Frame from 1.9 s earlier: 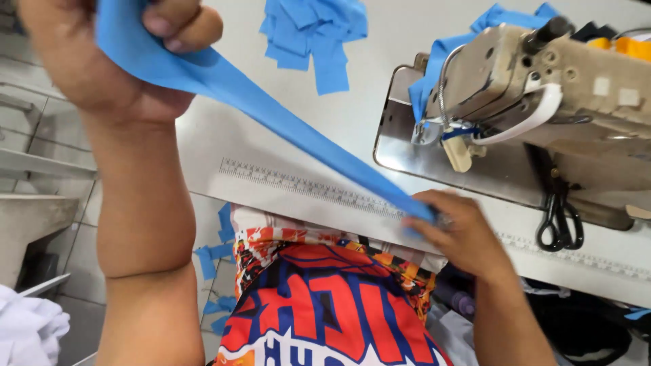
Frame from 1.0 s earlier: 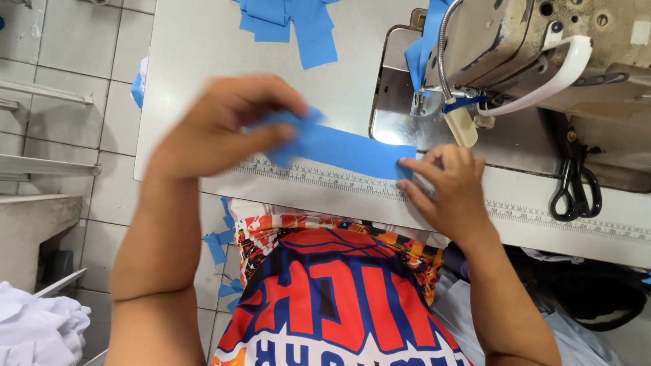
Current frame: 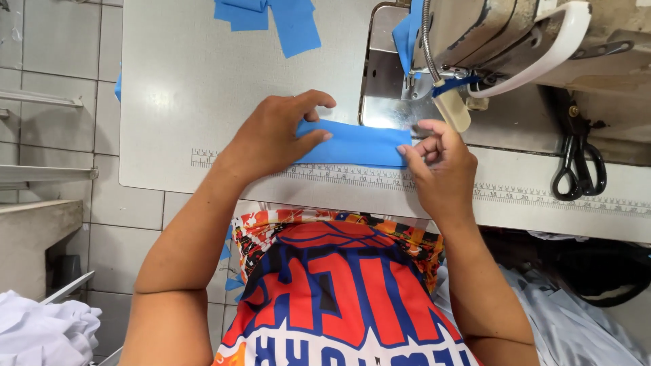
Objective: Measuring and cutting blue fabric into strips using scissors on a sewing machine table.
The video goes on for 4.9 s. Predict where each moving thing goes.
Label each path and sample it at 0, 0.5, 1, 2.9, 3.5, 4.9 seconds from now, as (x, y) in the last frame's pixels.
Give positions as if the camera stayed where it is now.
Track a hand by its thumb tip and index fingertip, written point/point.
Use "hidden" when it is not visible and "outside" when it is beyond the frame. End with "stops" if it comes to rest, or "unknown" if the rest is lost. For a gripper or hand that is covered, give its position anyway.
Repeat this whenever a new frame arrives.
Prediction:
blue fabric strip: (346, 143) (351, 145) (339, 109) (323, 57) (426, 6) (410, 18)
left hand: (319, 134)/(332, 108) (322, 135)/(333, 109) (382, 182)/(394, 135) (383, 128)/(394, 92) (400, 21)/outside (387, 142)/(378, 153)
right hand: (404, 146)/(419, 128) (396, 150)/(417, 129) (437, 119)/(436, 106) (581, 164)/(646, 157) (580, 154)/outside (399, 212)/(419, 128)

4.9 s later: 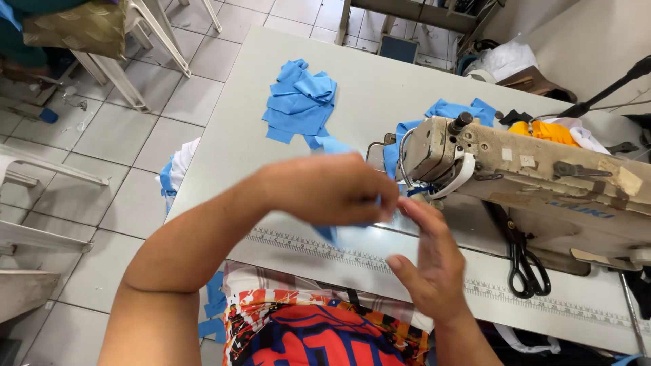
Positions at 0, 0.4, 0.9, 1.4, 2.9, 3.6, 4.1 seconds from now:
blue fabric strip: (336, 183) (371, 274) (343, 224) (280, 198) (347, 211) (348, 214) (336, 190)
left hand: (383, 209)/(378, 217) (318, 266)/(310, 260) (236, 169)/(232, 183) (188, 142)/(192, 153) (318, 214)/(326, 199) (332, 224)/(336, 202) (378, 248)/(385, 215)
right hand: (390, 259)/(401, 207) (424, 314)/(429, 314) (437, 278)/(426, 248) (409, 223)/(420, 219) (384, 223)/(391, 212) (381, 230)/(397, 218) (413, 212)/(415, 210)

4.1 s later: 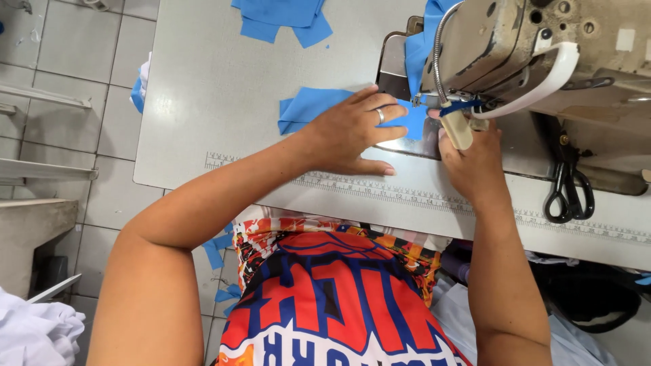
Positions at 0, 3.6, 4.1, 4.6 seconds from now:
blue fabric strip: (336, 108) (385, 46) stops
blue fabric strip: hidden hidden (328, 184) (323, 145)
right hand: (440, 127)/(441, 124) (454, 246)/(453, 213) (373, 270)/(370, 263) (459, 187)/(443, 167)

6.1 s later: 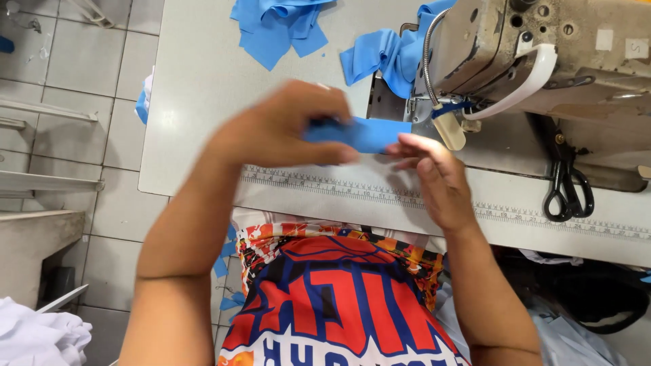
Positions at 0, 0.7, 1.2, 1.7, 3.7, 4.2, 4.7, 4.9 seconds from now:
blue fabric strip: (374, 55) (374, 55) (374, 55) (374, 55) (374, 55) (398, 33) (387, 6) (387, 6)
blue fabric strip: (351, 135) (357, 130) (353, 135) (327, 131) (321, 87) (356, 73) stops
left hand: (342, 153)/(339, 138) (331, 122)/(344, 101) (327, 120)/(335, 103) (382, 183)/(386, 149) (388, 143)/(396, 113) (414, 49)/(423, 26) outside outside
right hand: (426, 158)/(402, 138) (418, 132)/(426, 140) (396, 130)/(413, 145) (437, 132)/(446, 126) (582, 181)/(625, 171) (606, 178)/(634, 172) (597, 178)/(644, 169) (580, 194)/(634, 177)

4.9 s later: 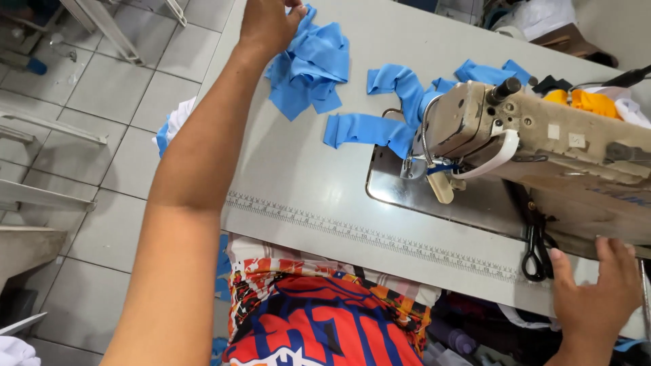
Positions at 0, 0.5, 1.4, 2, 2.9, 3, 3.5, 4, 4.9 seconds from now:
blue fabric strip: hidden hidden (323, 150) (322, 187) (370, 207) (373, 206) (365, 208) (342, 194) (342, 162)
left hand: (304, 8)/(297, 10) (304, 16)/(300, 15) outside (261, 137)/(248, 128) (368, 201)/(386, 184) (363, 196)/(382, 179) (359, 203)/(372, 182) (384, 257)/(398, 221) (392, 221)/(402, 184)
right hand: (558, 253)/(602, 241) (501, 266)/(517, 236) (394, 274)/(379, 275) (456, 196)/(461, 183) (410, 211)/(408, 201) (420, 213)/(425, 197) (406, 213)/(425, 197) (432, 205)/(447, 199) (436, 181)/(417, 161)

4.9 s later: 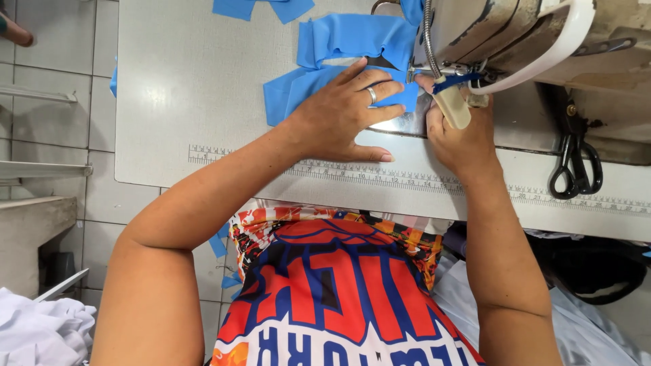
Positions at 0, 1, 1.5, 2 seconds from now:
blue fabric strip: (325, 89) (323, 65) (343, 60) (328, 67)
left hand: (391, 160)/(402, 110) (392, 131)/(406, 96) (375, 67)/(368, 57) outside

